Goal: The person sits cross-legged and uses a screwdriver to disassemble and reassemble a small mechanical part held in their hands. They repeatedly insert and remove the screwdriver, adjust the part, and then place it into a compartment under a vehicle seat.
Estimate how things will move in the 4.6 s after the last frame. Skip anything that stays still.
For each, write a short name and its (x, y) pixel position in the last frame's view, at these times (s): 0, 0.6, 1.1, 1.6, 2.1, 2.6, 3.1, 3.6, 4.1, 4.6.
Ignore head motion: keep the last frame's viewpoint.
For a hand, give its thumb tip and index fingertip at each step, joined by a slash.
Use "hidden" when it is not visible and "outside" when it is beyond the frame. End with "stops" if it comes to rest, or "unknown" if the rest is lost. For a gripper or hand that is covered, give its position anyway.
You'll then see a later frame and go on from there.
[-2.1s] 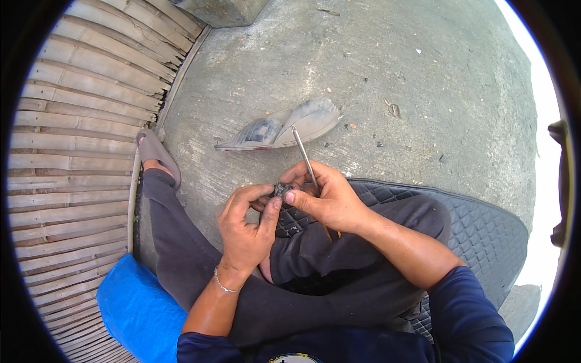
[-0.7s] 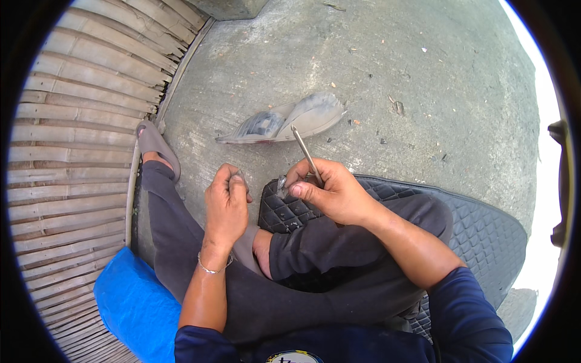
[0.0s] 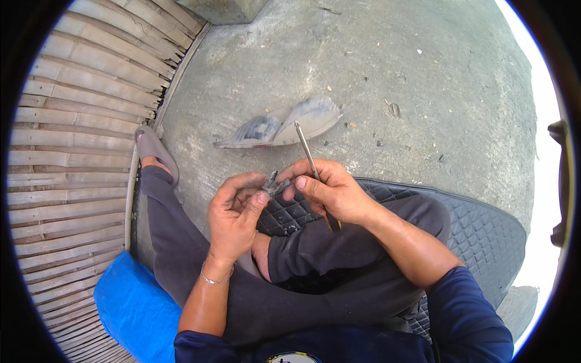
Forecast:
yellow-handled screwdriver: (316, 175) (317, 176) (315, 176) (318, 175) (313, 183) (315, 177) (316, 176) (313, 182) (309, 199) (321, 178)
small dark mechanical part: (274, 186) (279, 188) (280, 193) (281, 192) (280, 203) (279, 194) (281, 194) (280, 198) (280, 204) (285, 200)
left hand: (266, 194)/(263, 181) (277, 200)/(268, 188) (277, 202)/(265, 196) (277, 206)/(265, 197) (276, 213)/(268, 206) (276, 200)/(268, 198) (275, 200)/(267, 193) (275, 207)/(270, 197) (275, 215)/(271, 206) (280, 212)/(272, 202)
right hand: (293, 186)/(282, 184) (287, 189)/(285, 183) (285, 202)/(287, 188) (288, 202)/(290, 191) (289, 214)/(290, 195) (288, 205)/(291, 192) (289, 203)/(290, 188) (288, 209)/(288, 192) (291, 219)/(287, 201) (291, 208)/(288, 195)

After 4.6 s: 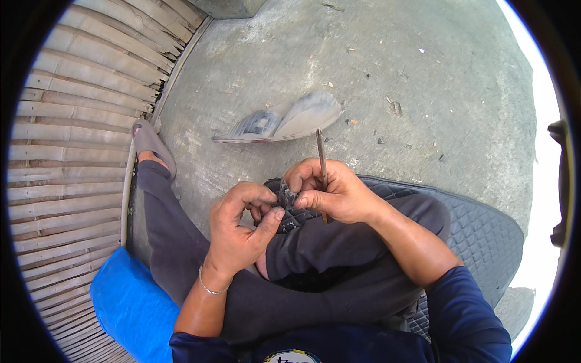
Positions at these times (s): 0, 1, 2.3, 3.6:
yellow-handled screwdriver: (323, 174) (326, 187) (330, 181) (331, 178)
left hand: (280, 208)/(273, 198) (287, 212)/(280, 204) (299, 222)/(269, 190) (286, 204)/(280, 196)
right hand: (293, 205)/(289, 191) (292, 209)/(288, 197) (312, 203)/(302, 198) (291, 201)/(293, 191)

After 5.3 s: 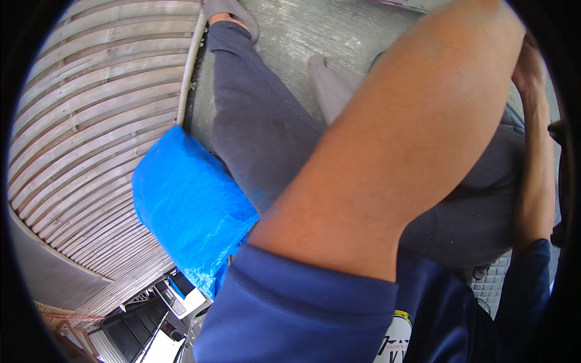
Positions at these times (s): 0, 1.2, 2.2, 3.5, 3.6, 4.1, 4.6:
yellow-handled screwdriver: hidden (444, 65) (434, 59) (431, 66) (431, 61) (436, 63) (430, 66)
left hand: outside (439, 80)/(400, 38) (428, 64)/(393, 45) (435, 75)/(390, 43) (438, 76)/(396, 41) (445, 74)/(399, 29) (436, 71)/(401, 41)

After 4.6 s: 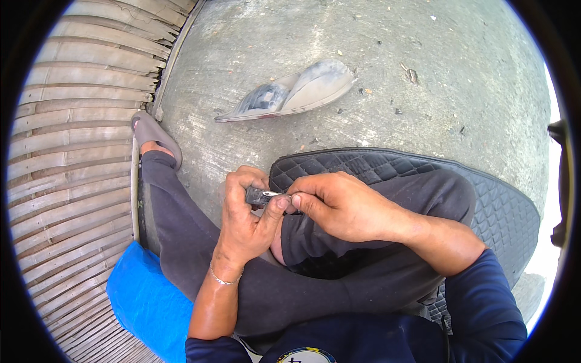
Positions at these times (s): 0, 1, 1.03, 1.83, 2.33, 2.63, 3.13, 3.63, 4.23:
yellow-handled screwdriver: (287, 195) (287, 187) (287, 189) (289, 193) (297, 196) (298, 197) (321, 111) (294, 185) (290, 196)
small dark mechanical part: (258, 196) (255, 187) (255, 188) (260, 191) (264, 193) (266, 196) (274, 200) (263, 201) (275, 193)
left hand: (291, 199)/(260, 184) (278, 191)/(258, 159) (278, 192)/(259, 162) (284, 189)/(270, 179) (289, 190)/(274, 187) (290, 193)/(273, 196) (301, 201)/(285, 202) (288, 205)/(268, 179) (290, 202)/(276, 174)
right hand: (295, 200)/(290, 204) (293, 191)/(295, 195) (293, 193)/(296, 197) (295, 200)/(298, 201) (303, 202)/(308, 199) (301, 204)/(308, 200) (319, 121)/(317, 123) (299, 190)/(290, 180) (300, 201)/(295, 191)

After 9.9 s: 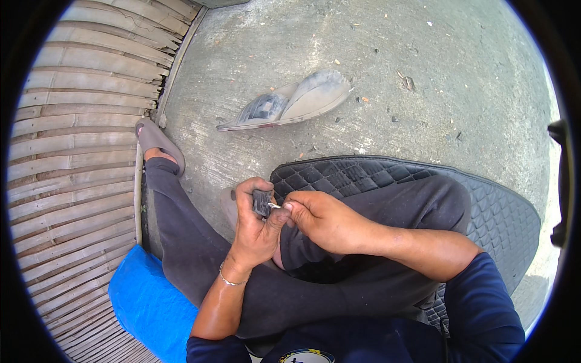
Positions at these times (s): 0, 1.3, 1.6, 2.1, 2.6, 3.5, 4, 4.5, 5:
yellow-handled screwdriver: (281, 208) (284, 194) (284, 192) (287, 196) (284, 202) (284, 201) (285, 196) (284, 199) (287, 184)
small dark mechanical part: (262, 202) (264, 187) (266, 188) (270, 193) (265, 201) (266, 200) (266, 191) (269, 197) (273, 192)
left hand: (290, 211)/(268, 185) (284, 197)/(266, 162) (279, 197)/(271, 165) (290, 201)/(280, 179) (287, 203)/(276, 188) (286, 202)/(277, 189) (284, 200)/(277, 176) (283, 200)/(283, 184) (279, 193)/(281, 180)
right hand: (286, 206)/(289, 219) (288, 195)/(290, 201) (291, 192)/(290, 198) (293, 195)/(303, 204) (290, 200)/(293, 214) (289, 199)/(295, 212) (289, 192)/(291, 208) (288, 201)/(292, 212) (288, 189)/(289, 203)

